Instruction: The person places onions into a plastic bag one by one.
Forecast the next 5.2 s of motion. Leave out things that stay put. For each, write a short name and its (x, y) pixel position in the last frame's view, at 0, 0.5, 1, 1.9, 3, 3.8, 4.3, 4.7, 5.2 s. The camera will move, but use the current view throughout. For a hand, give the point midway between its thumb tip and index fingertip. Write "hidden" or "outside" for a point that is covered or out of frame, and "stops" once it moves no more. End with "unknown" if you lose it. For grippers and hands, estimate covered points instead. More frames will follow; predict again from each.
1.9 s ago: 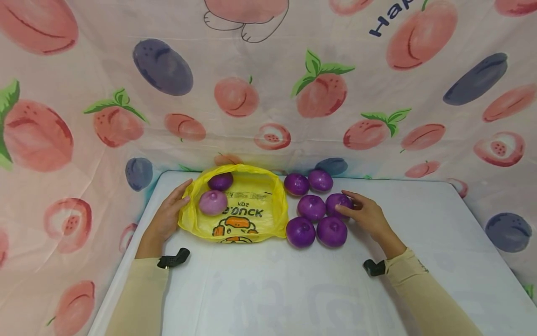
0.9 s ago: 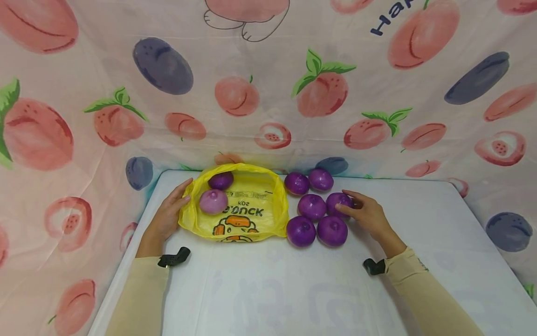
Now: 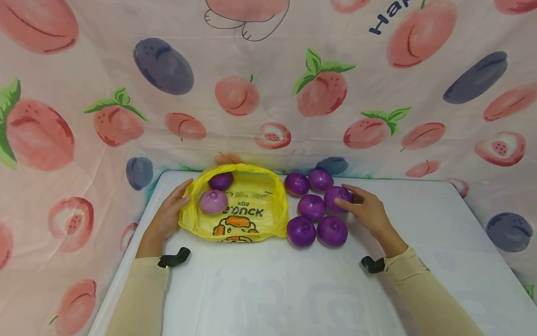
purple onion: (337, 200) (329, 195) (318, 193) (289, 192) (250, 200) (226, 213) (218, 217) (215, 219) (214, 220)
right hand: (340, 192) (331, 188) (320, 185) (290, 185) (250, 193) (225, 205) (217, 209) (214, 210) (212, 212)

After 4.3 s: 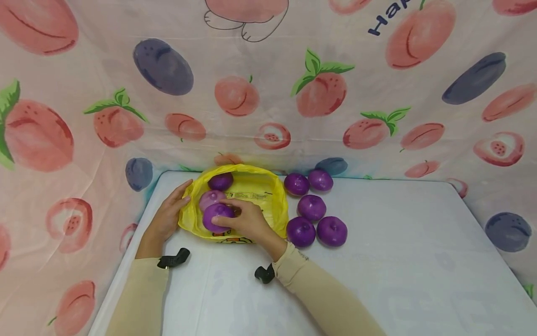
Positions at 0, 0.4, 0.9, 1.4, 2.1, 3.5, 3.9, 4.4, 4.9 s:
right hand: (217, 209) (214, 210) (212, 212) (209, 215) (209, 218) (226, 205) (252, 196) (285, 189) (312, 201)

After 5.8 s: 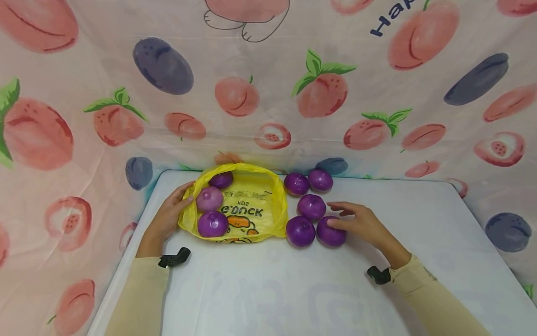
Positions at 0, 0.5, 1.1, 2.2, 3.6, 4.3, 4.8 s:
purple onion: (331, 231) (331, 231) (331, 232) (328, 219) (273, 204) (251, 192) (242, 192)
right hand: (329, 213) (330, 220) (329, 224) (327, 210) (273, 197) (250, 183) (241, 183)

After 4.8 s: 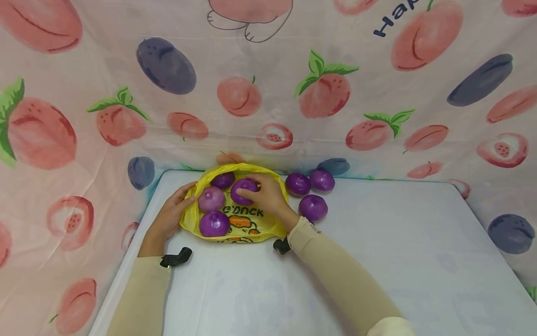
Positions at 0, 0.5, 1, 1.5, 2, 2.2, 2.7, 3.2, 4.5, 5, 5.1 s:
right hand: (243, 184) (241, 181) (243, 179) (244, 177) (244, 177) (244, 176) (243, 177) (252, 177) (305, 170) (322, 170) (324, 170)

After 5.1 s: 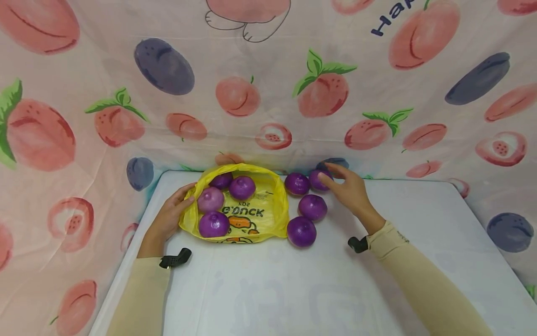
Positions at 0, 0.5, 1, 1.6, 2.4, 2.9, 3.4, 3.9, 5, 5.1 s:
purple onion: (320, 180) (320, 180) (321, 181) (320, 180) (319, 182) (320, 182) (321, 181) (318, 180) (294, 184) (292, 184)
right hand: (323, 170) (327, 172) (325, 173) (324, 174) (322, 177) (322, 178) (324, 175) (322, 174) (297, 179) (295, 179)

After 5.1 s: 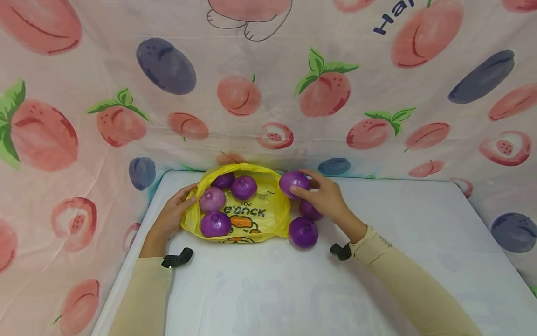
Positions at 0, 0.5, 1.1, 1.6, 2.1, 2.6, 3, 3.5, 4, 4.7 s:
purple onion: (294, 184) (285, 186) (270, 189) (256, 190) (246, 192) (240, 197) (239, 199) (238, 201) stops
right hand: (296, 179) (287, 181) (271, 183) (257, 185) (247, 187) (241, 191) (239, 192) (237, 194) stops

